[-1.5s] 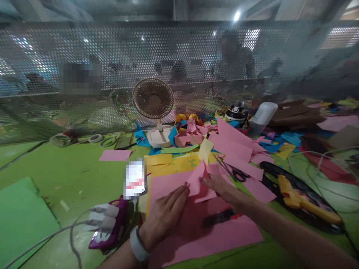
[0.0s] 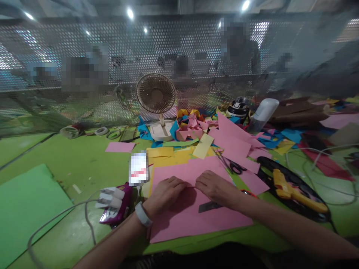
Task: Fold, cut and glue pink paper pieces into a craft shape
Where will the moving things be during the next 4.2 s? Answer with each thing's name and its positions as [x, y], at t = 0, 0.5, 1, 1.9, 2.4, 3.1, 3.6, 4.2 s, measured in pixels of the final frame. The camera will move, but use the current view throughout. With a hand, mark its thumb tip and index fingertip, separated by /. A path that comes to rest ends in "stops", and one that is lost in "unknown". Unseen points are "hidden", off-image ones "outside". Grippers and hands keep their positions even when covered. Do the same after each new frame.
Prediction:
folded pink paper piece: [191, 177] [190, 174] [190, 174] [194, 174] [194, 174] [195, 173] [199, 171] [198, 171]
left hand: [185, 190]/[192, 185] [183, 184]/[185, 185] [181, 182]/[178, 185] [202, 215]/[195, 180] unknown
right hand: [201, 188]/[198, 189] [195, 185]/[197, 185] [196, 183]/[200, 182] [195, 182]/[200, 183] [195, 182]/[200, 183] [199, 179]/[205, 181] [208, 176]/[213, 178] [196, 210]/[193, 181]

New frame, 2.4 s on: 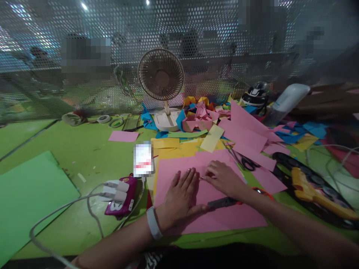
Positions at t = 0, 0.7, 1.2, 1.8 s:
right hand: [203, 177]/[208, 178] [207, 174]/[213, 176] [217, 171]/[222, 173] [204, 207]/[201, 176]

